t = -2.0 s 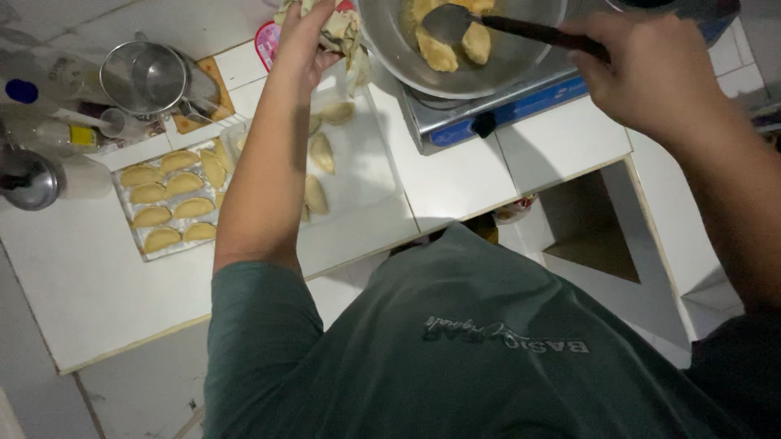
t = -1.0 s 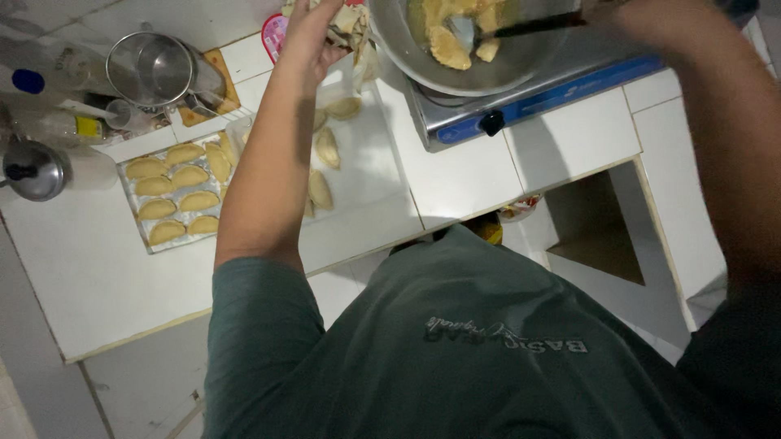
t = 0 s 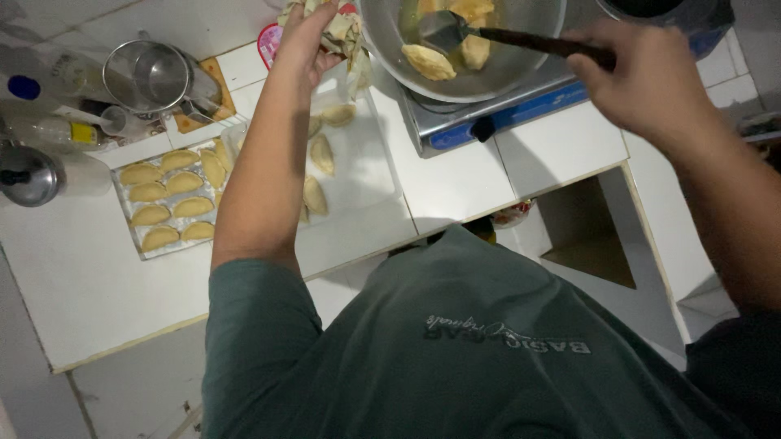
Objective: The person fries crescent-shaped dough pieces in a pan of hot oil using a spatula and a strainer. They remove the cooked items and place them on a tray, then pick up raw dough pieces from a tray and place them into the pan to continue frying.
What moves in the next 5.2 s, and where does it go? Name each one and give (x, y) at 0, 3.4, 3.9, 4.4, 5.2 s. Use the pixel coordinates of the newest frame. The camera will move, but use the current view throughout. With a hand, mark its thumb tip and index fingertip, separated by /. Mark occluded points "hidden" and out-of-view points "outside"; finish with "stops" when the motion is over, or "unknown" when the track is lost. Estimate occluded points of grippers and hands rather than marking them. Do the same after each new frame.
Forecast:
metal spatula with dark handle: (519, 40) hidden (487, 6) (481, 3) outside

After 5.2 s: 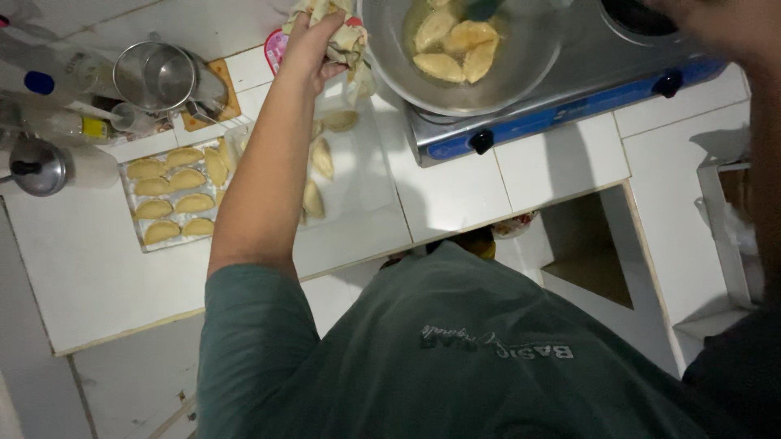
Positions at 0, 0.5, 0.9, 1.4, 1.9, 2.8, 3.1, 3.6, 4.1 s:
metal spatula with dark handle: (486, 6) (505, 3) (520, 0) outside outside outside (571, 2) (619, 5) (559, 44)
crumpled patterned cloth: (342, 43) (342, 42) (343, 47) (343, 45) (343, 42) (344, 41) (344, 43) (340, 38) (339, 75)
crescent dough piece: hidden (452, 5) (452, 5) (455, 8) outside (469, 10) stops
left hand: (340, 15)/(332, 8) (341, 14)/(333, 11) (342, 18)/(334, 12) (341, 18)/(333, 13) (343, 18)/(335, 14) (344, 16)/(335, 11) (344, 16)/(335, 9) (340, 17)/(332, 11) (327, 50)/(320, 42)
right hand: outside/(662, 4) (637, 2)/outside unknown

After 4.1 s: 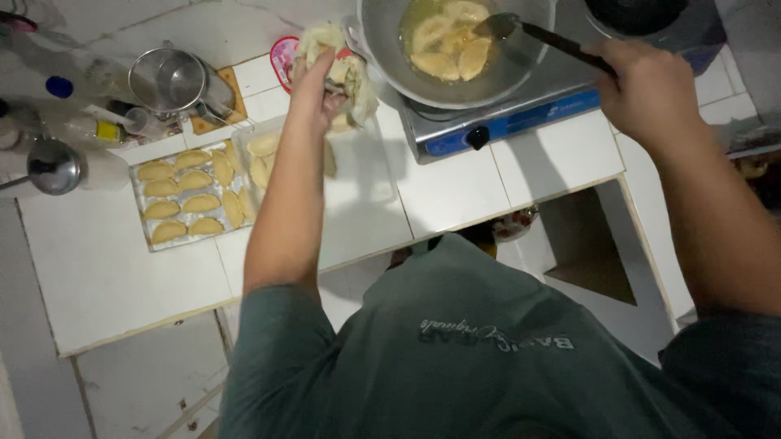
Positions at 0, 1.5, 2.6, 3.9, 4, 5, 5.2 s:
metal spatula with dark handle: (549, 39) (555, 39) (564, 29) (516, 43) (510, 44) (521, 38) (509, 48)
crumpled patterned cloth: (342, 76) (329, 114) (335, 84) (351, 56) (351, 57) (356, 52) (357, 54)
crescent dough piece: (473, 57) (478, 70) (476, 80) (487, 49) stops
left hand: (330, 51)/(323, 44) (314, 104)/(316, 94) (323, 57)/(327, 55) (354, 35)/(347, 23) (357, 32)/(352, 24) (365, 32)/(357, 30) (366, 32)/(359, 27)
right hand: (601, 78)/(593, 52) (620, 51)/(626, 39) (641, 34)/(637, 11) (566, 78)/(567, 65) (557, 81)/(559, 67) (570, 65)/(576, 58) (548, 78)/(556, 70)

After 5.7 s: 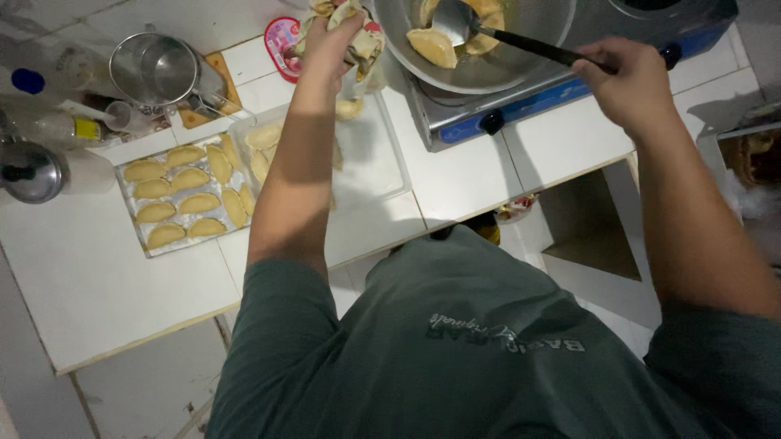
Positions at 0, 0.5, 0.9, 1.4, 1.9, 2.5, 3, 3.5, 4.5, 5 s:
metal spatula with dark handle: (522, 43) (519, 59) (504, 52) (561, 9) outside outside outside outside outside outside
crescent dough piece: (432, 48) (436, 53) (447, 49) (447, 32) stops
right hand: (578, 65)/(581, 53) (569, 100)/(578, 81) (550, 97)/(556, 76) (605, 60)/(611, 41) outside outside outside outside (619, 7)/outside outside

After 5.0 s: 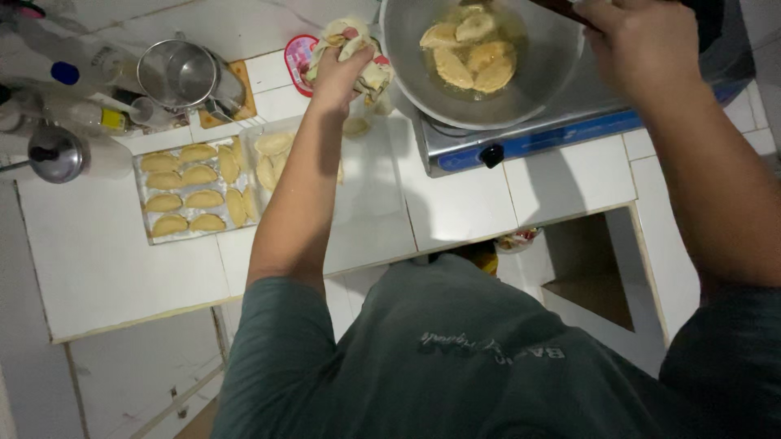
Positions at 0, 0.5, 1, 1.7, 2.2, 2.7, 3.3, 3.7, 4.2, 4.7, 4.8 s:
metal spatula with dark handle: (555, 6) (523, 18) (596, 9) (577, 16) (538, 12) (526, 26) (542, 27) (527, 43) (506, 54) (532, 55) (540, 40)
crescent dough piece: (441, 35) (441, 35) (441, 35) (441, 35) (441, 35) (440, 47) (473, 20) (458, 39) (444, 53) stops
crescent dough piece: (475, 27) (490, 30) (505, 33) (489, 26) (488, 27) (488, 27) hidden hidden hidden hidden hidden
left hand: (368, 47)/(361, 40) (366, 47)/(360, 40) (367, 47)/(361, 40) (369, 48)/(360, 40) (368, 53)/(363, 45) (371, 53)/(366, 46) (373, 51)/(367, 41) (376, 45)/(374, 37) (383, 45)/(376, 35) stops
right hand: (594, 27)/(583, 11) (605, 31)/(570, 15) (628, 31)/(628, 16) (646, 45)/(643, 25) (580, 28)/(589, 7) (599, 11)/(615, 13) (596, 30)/(596, 39) (563, 51)/(570, 43) (547, 83)/(551, 68) (578, 65)/(581, 52) (592, 64)/(595, 45)

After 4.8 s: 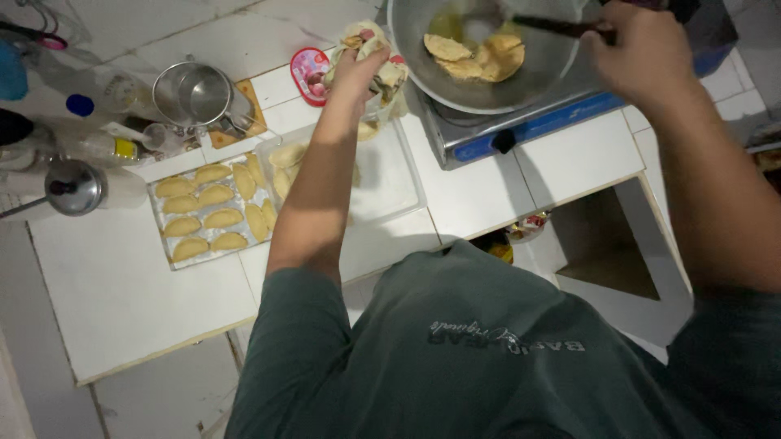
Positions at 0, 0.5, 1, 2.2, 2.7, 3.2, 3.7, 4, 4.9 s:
metal spatula with dark handle: (539, 23) (503, 69) (515, 29) (582, 61) (574, 88) (555, 74) (523, 62) (547, 70) (590, 67)
crumpled patterned cloth: (372, 68) (374, 64) (373, 65) (378, 101) (431, 191) (429, 209) (417, 221) (438, 220) (438, 220)
crescent dough piece: (447, 48) (440, 41) (452, 23) (454, 43) hidden hidden hidden hidden hidden
left hand: (385, 49)/(376, 41) (386, 44)/(380, 37) (387, 45)/(382, 39) (385, 89)/(374, 79) (442, 184)/(436, 177) (418, 200)/(411, 192) (424, 203)/(429, 197) (371, 176)/(382, 179) (231, 106)/(242, 114)
right hand: (592, 41)/(593, 23) (552, 112)/(549, 93) (567, 81)/(562, 56) (618, 101)/(607, 101) (622, 137)/(616, 142) (598, 120)/(594, 112) (561, 110)/(556, 104) (577, 130)/(575, 121) (626, 114)/(639, 98)

